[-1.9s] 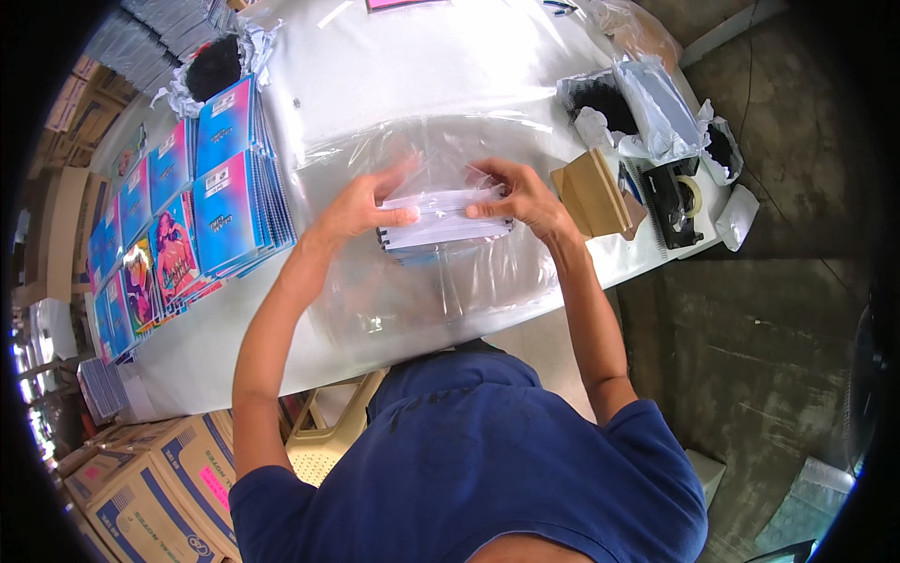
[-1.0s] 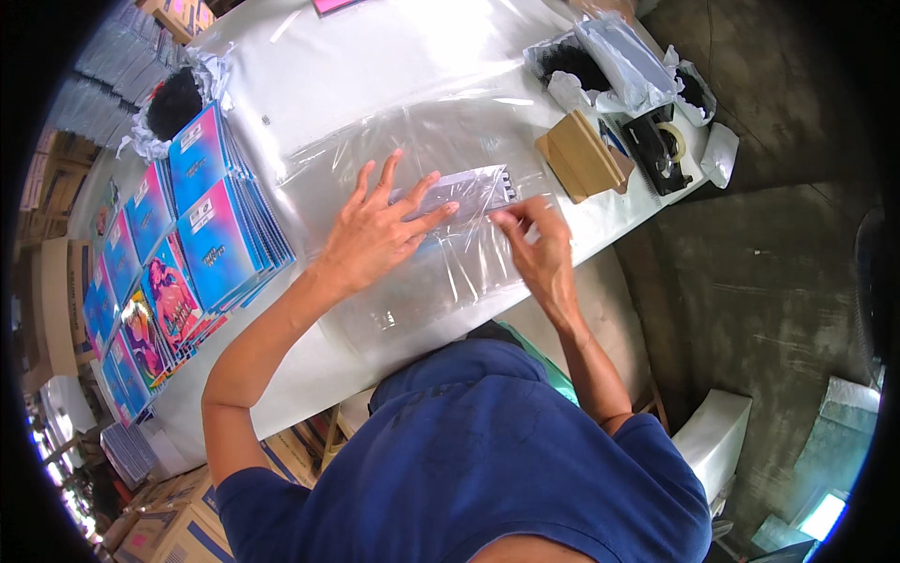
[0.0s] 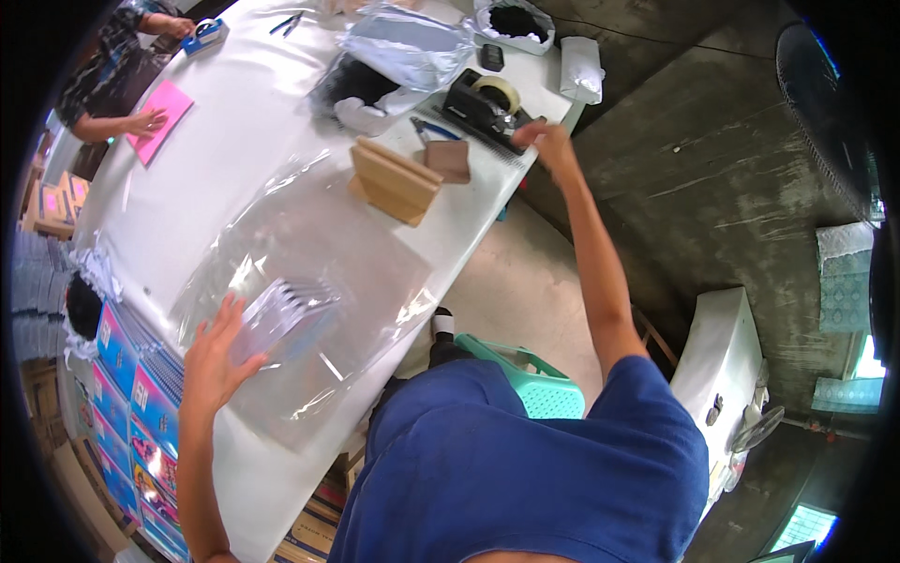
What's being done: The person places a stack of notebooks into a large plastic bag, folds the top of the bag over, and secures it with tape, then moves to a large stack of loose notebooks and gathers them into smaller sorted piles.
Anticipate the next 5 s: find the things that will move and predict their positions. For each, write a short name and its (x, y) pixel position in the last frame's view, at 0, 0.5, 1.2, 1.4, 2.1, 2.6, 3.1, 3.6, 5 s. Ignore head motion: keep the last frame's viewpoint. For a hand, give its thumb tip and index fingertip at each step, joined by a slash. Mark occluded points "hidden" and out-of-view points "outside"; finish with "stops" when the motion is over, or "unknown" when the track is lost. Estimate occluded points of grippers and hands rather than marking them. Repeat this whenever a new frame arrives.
plastic-wrapped bundle of notebooks with purple cover: (284, 318) (285, 313) (262, 321) (269, 320) (289, 386) (198, 529) outside stops
blue and pink spiral notebook: (165, 533) (165, 533) (165, 533) (165, 533) (165, 533) (165, 533) (165, 533) (165, 533) (201, 549)
left hand: (258, 364)/(239, 299) (242, 381)/(226, 313) (269, 347)/(237, 284) (274, 350)/(243, 287) (263, 437)/(285, 407) outside outside outside (229, 542)/(209, 536)
right hand: (509, 150)/(510, 148) (546, 123)/(538, 124) (284, 352)/(300, 360) (287, 337)/(310, 347) (314, 349)/(303, 332) (188, 501)/(181, 488) outside outside (149, 478)/(140, 464)

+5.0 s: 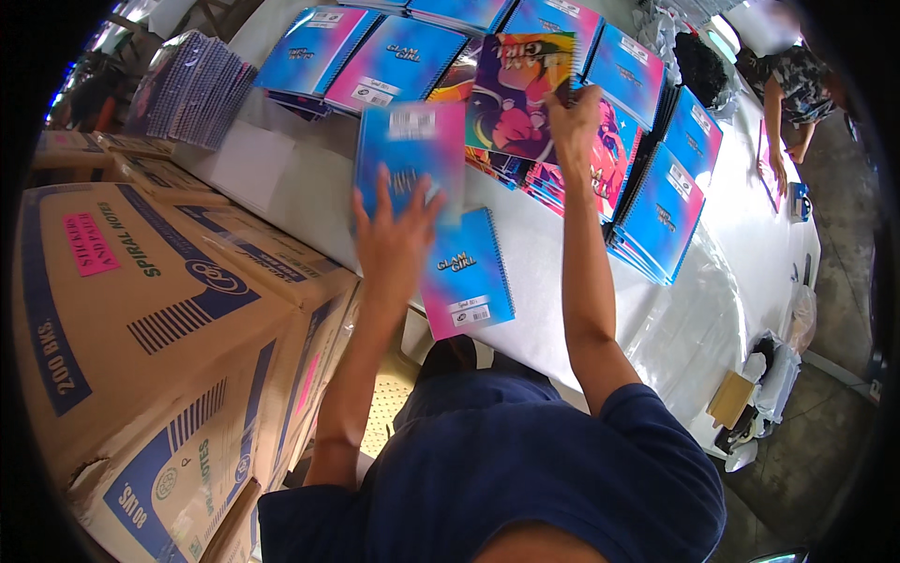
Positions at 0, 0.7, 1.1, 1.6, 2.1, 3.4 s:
blue and pink spiral notebook: (409, 163) (423, 251) (423, 251) hidden hidden hidden
purple and yellow Glam Girl notebook: (519, 96) (532, 264) (562, 276) (562, 276) hidden hidden
pink and turquoise Glam Girl notebook: (602, 152) (588, 146) (569, 166) (449, 273) hidden hidden
blue and pink spiral notebook: (665, 214) (665, 214) (665, 214) (657, 220) (477, 259) (507, 269)
left hand: (431, 230)/(444, 192) (506, 228)/(494, 176) (545, 179)/(531, 149) (411, 268)/(401, 235) (419, 256)/(410, 218) (551, 204)/(588, 185)
right hand: (545, 96)/(577, 97) (607, 169)/(627, 174) (629, 200)/(627, 182) (660, 206)/(660, 185) (632, 170)/(635, 155) (703, 155)/(715, 168)

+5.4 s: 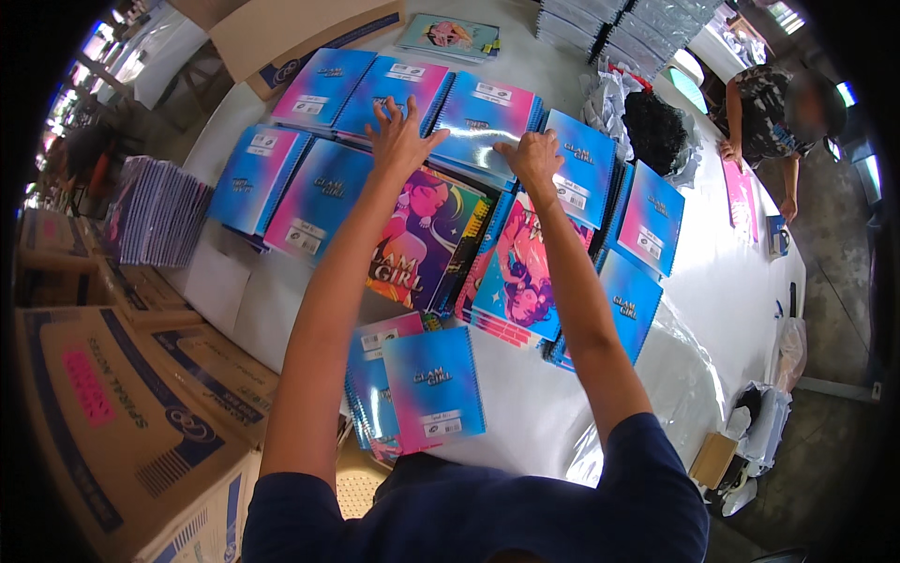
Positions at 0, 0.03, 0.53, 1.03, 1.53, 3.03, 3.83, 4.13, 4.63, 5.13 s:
blue and pink spiral notebook: (392, 97) (391, 97) (403, 102) (393, 351) (366, 399) hidden hidden hidden hidden hidden
blue and pink spiral notebook: (484, 124) (483, 123) (479, 123) (520, 114) (429, 394) hidden hidden hidden hidden hidden
blue and pink spiral notebook: (323, 87) (323, 87) (323, 87) (323, 87) (323, 87) (403, 350) hidden hidden hidden hidden
stack of assorted spiral notebooks: hidden hidden hidden hidden hidden (407, 388) (436, 463) (467, 418) (486, 395) (481, 415)
left hand: (437, 134)/(408, 103) (439, 131)/(409, 102) (425, 122)/(430, 89) (414, 400)/(422, 346) (325, 275)/(312, 243) (361, 371)/(331, 346) (392, 458)/(384, 427) (446, 431)/(414, 370) (460, 422)/(441, 360) (424, 417)/(439, 382)
right hand: (503, 145)/(524, 146) (502, 145)/(523, 147) (494, 136)/(516, 135) (554, 121)/(561, 118) (386, 373)/(387, 369) (464, 362)/(452, 368) (480, 464)/(473, 431) (491, 445)/(509, 388) (503, 419)/(521, 381) (506, 429)/(523, 393)

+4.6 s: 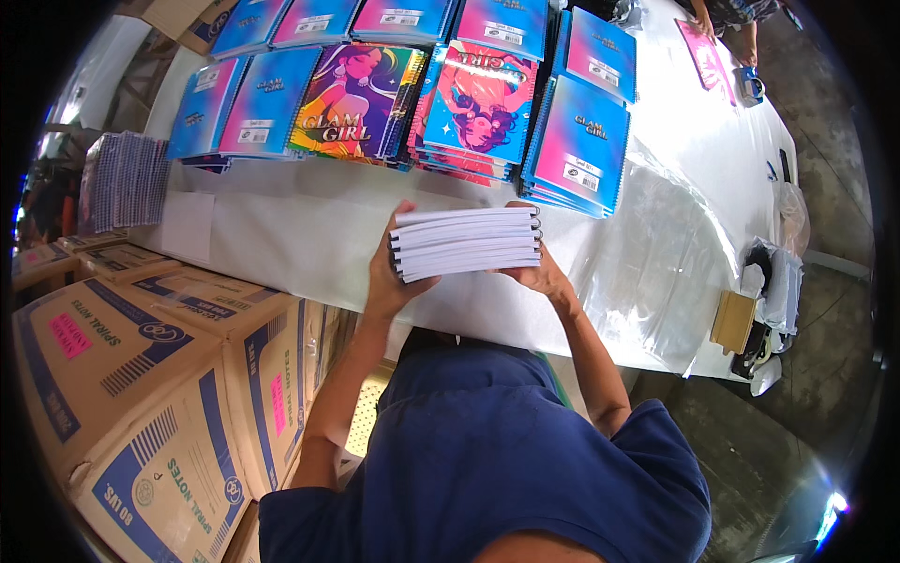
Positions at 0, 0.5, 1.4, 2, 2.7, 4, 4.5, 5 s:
stack of assorted spiral notebooks: (465, 242) (464, 264) (631, 287) (666, 265) (661, 267) (669, 268) (680, 275) (686, 279)
clear plastic wrapping sheet: (661, 260) (661, 260) (661, 260) (661, 260) (646, 282) (672, 282) stops
left hand: (441, 274)/(404, 204) (403, 278)/(407, 230) (614, 269)/(608, 243) (665, 243)/(655, 235) (644, 232)/(636, 210) (667, 268)/(672, 221) (669, 261)/(666, 222) (612, 255)/(617, 224)
right hand: (492, 269)/(500, 220) (494, 273)/(502, 228) (657, 306)/(651, 283) (685, 277)/(676, 276) (685, 332)/(691, 341) (674, 313)/(679, 303) (676, 310)/(676, 294) (675, 309)/(671, 292)

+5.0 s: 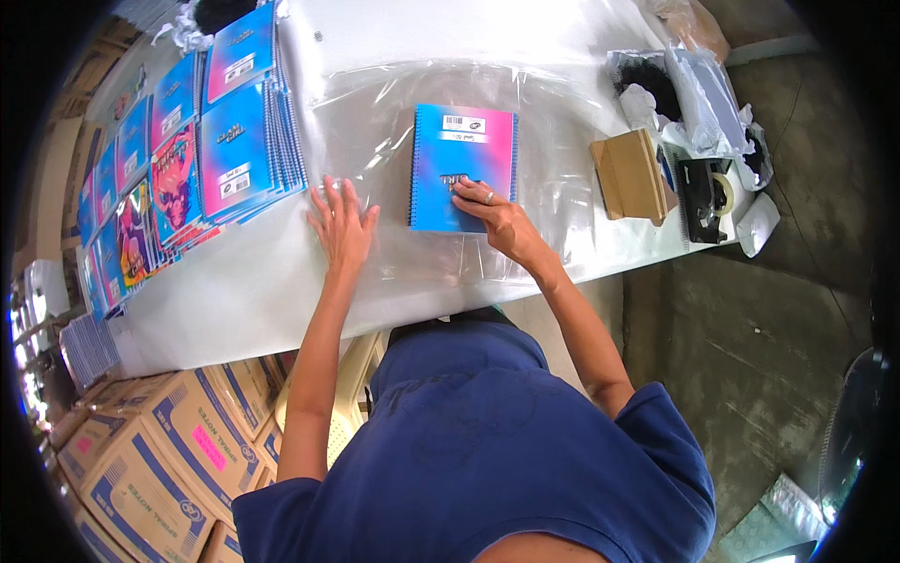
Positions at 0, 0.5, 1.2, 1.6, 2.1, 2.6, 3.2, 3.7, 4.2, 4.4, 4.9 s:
clear plastic wrapping sheet: (457, 183) (457, 183) (452, 179) (471, 173) (482, 176) stops
left hand: (378, 202)/(356, 171) (357, 237)/(323, 204) (370, 232)/(357, 199) (404, 218)/(424, 185) (467, 130)/(504, 120) (452, 149)/(476, 146) (461, 144)/(499, 129) (458, 125)/(530, 105) (440, 137)/(516, 91) stops
right hand: (487, 212)/(457, 198) (484, 211)/(455, 198) (451, 207)/(450, 199) (449, 186)/(459, 189) (461, 187)/(458, 191) (510, 193)/(479, 172) (505, 199)/(470, 175) (630, 218)/(626, 210) (719, 220)/(716, 220) (719, 227)/(710, 226) (707, 260)/(707, 262)

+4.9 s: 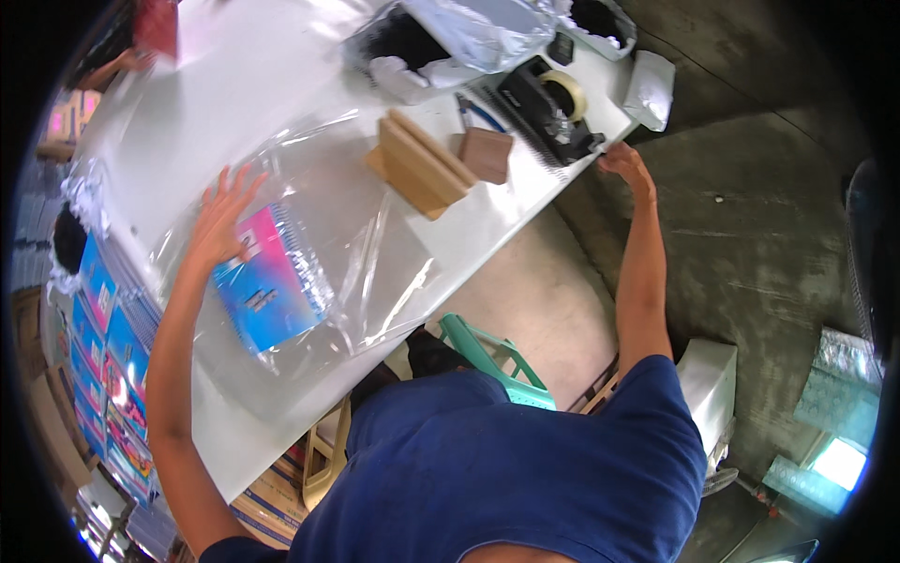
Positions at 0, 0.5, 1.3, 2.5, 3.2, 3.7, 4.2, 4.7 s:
clear plastic wrapping sheet: (302, 265) (297, 269) (308, 270) (282, 281) (282, 281) (278, 272) (277, 273) (261, 281)
left hand: (236, 263)/(261, 175) (255, 251)/(275, 166) (255, 234)/(275, 169) (285, 362)/(265, 343) (229, 297)/(193, 274) (235, 216)/(245, 193) (265, 229)/(288, 176) unknown
right hand: (608, 166)/(611, 166) (247, 265)/(269, 257) (267, 266)/(283, 246) (297, 358)/(287, 336) (312, 256)/(308, 253) (275, 246)/(273, 241) (271, 256)/(268, 253) (264, 261)/(263, 256)

